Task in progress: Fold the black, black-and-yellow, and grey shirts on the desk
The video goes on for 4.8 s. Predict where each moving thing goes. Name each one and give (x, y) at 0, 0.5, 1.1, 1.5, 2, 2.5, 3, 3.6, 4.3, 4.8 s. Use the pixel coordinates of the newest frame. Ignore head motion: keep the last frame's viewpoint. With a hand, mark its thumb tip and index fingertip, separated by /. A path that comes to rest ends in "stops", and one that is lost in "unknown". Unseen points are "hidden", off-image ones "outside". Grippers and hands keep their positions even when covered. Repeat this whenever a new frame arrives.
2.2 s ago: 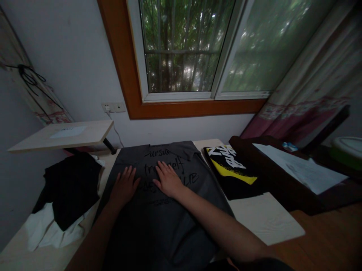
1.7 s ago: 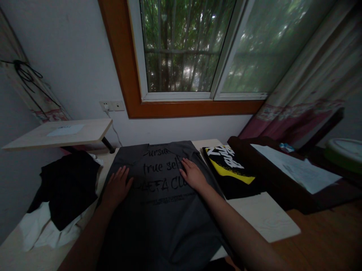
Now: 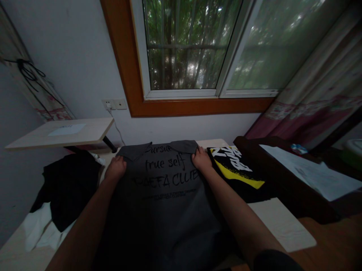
left hand: (124, 163)/(125, 163) (124, 159)/(125, 160) (121, 176)/(123, 167) (118, 189)/(120, 178) (140, 184)/(140, 174) (141, 176)/(140, 166) (127, 182)/(127, 173) (118, 184)/(120, 177) (111, 190)/(109, 181) (110, 190)/(108, 180)
right hand: (194, 154)/(196, 148) (193, 150)/(194, 145) (197, 165)/(196, 158) (204, 183)/(202, 173) (182, 180)/(183, 169) (183, 171)/(185, 163) (198, 173)/(197, 165) (201, 174)/(200, 168) (210, 181)/(208, 172) (213, 193)/(210, 183)

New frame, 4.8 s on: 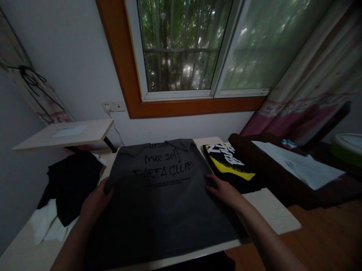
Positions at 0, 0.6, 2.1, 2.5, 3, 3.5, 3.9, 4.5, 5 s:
grey T-shirt with black lettering: (162, 200) (149, 202) (146, 194) (143, 195) (137, 200) (137, 199) (156, 198) (168, 194) (167, 196)
left hand: (112, 187)/(109, 178) (156, 194)/(157, 179) (161, 203)/(168, 204) (134, 220)/(142, 218) (98, 225)/(105, 216) (108, 200)/(106, 189) (129, 206)/(132, 190) (142, 194)/(143, 183) (138, 216)/(140, 195)
right hand: (208, 186)/(205, 177) (178, 175)/(175, 177) unknown

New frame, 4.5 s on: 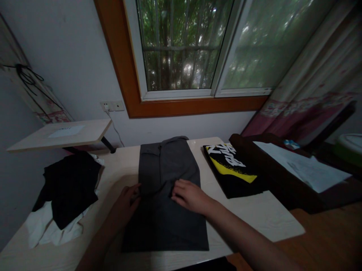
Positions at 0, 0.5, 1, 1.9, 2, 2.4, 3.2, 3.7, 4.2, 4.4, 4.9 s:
grey T-shirt with black lettering: (166, 196) (166, 199) (167, 201) (168, 197) (168, 197) (168, 193) (164, 198) (165, 203) (166, 205) stops
left hand: (139, 197)/(141, 185) (135, 219)/(138, 197) (136, 206)/(140, 197) (161, 164)/(158, 155) (164, 164)/(159, 154) (161, 152)/(159, 145) (146, 169)/(146, 158) (144, 172)/(140, 157) (141, 180)/(140, 165) (141, 189)/(142, 173) (140, 199)/(143, 184)
right hand: (174, 197)/(173, 195) (166, 220)/(164, 212) (178, 237)/(177, 238) (160, 233)/(154, 231) (161, 235)/(157, 235) (171, 233)/(163, 237) (147, 241)/(129, 236) (182, 169)/(180, 161) (186, 178)/(179, 171) (190, 186)/(181, 180) (193, 197)/(184, 194)

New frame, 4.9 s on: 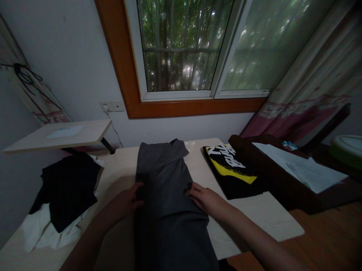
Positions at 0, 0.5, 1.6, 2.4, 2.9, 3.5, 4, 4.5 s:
left hand: (140, 201)/(144, 185) (169, 165)/(169, 155) (153, 145)/(147, 142) (141, 146)/(137, 142) (141, 151)/(135, 148) (143, 151)/(139, 147) (141, 148)/(139, 145) (144, 158)/(138, 150)
right hand: (193, 198)/(185, 195) (187, 167)/(184, 164) (183, 172)/(180, 165) stops

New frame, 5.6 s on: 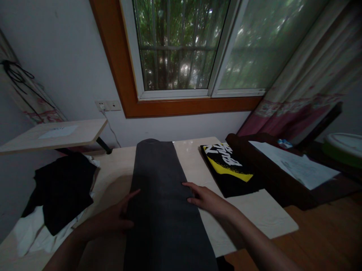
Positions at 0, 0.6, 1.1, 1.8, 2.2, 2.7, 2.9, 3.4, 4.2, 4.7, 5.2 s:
right hand: (190, 201)/(183, 184) (188, 195)/(181, 185) (157, 167)/(157, 157) (185, 164)/(184, 159) (180, 170)/(180, 162) (190, 193)/(183, 186) (194, 204)/(186, 198) (191, 199)/(187, 195) (174, 150)/(172, 147) (177, 142)/(173, 142) (172, 149)/(169, 143)

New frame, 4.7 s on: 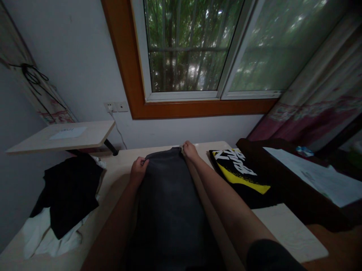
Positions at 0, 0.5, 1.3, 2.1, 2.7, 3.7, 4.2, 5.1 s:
left hand: (148, 160)/(146, 162) (145, 160)/(143, 156) (152, 167)/(152, 158) (143, 188)/(144, 175) (147, 172)/(146, 164) (146, 188)/(142, 173) (144, 173)/(142, 165) (147, 187)/(138, 169)
right hand: (185, 146)/(181, 146) (179, 154)/(176, 147) (173, 161)/(171, 154) (191, 184)/(187, 178) (187, 165)/(183, 165) (192, 186)/(189, 187) (188, 171)/(185, 173) (190, 188)/(187, 178)

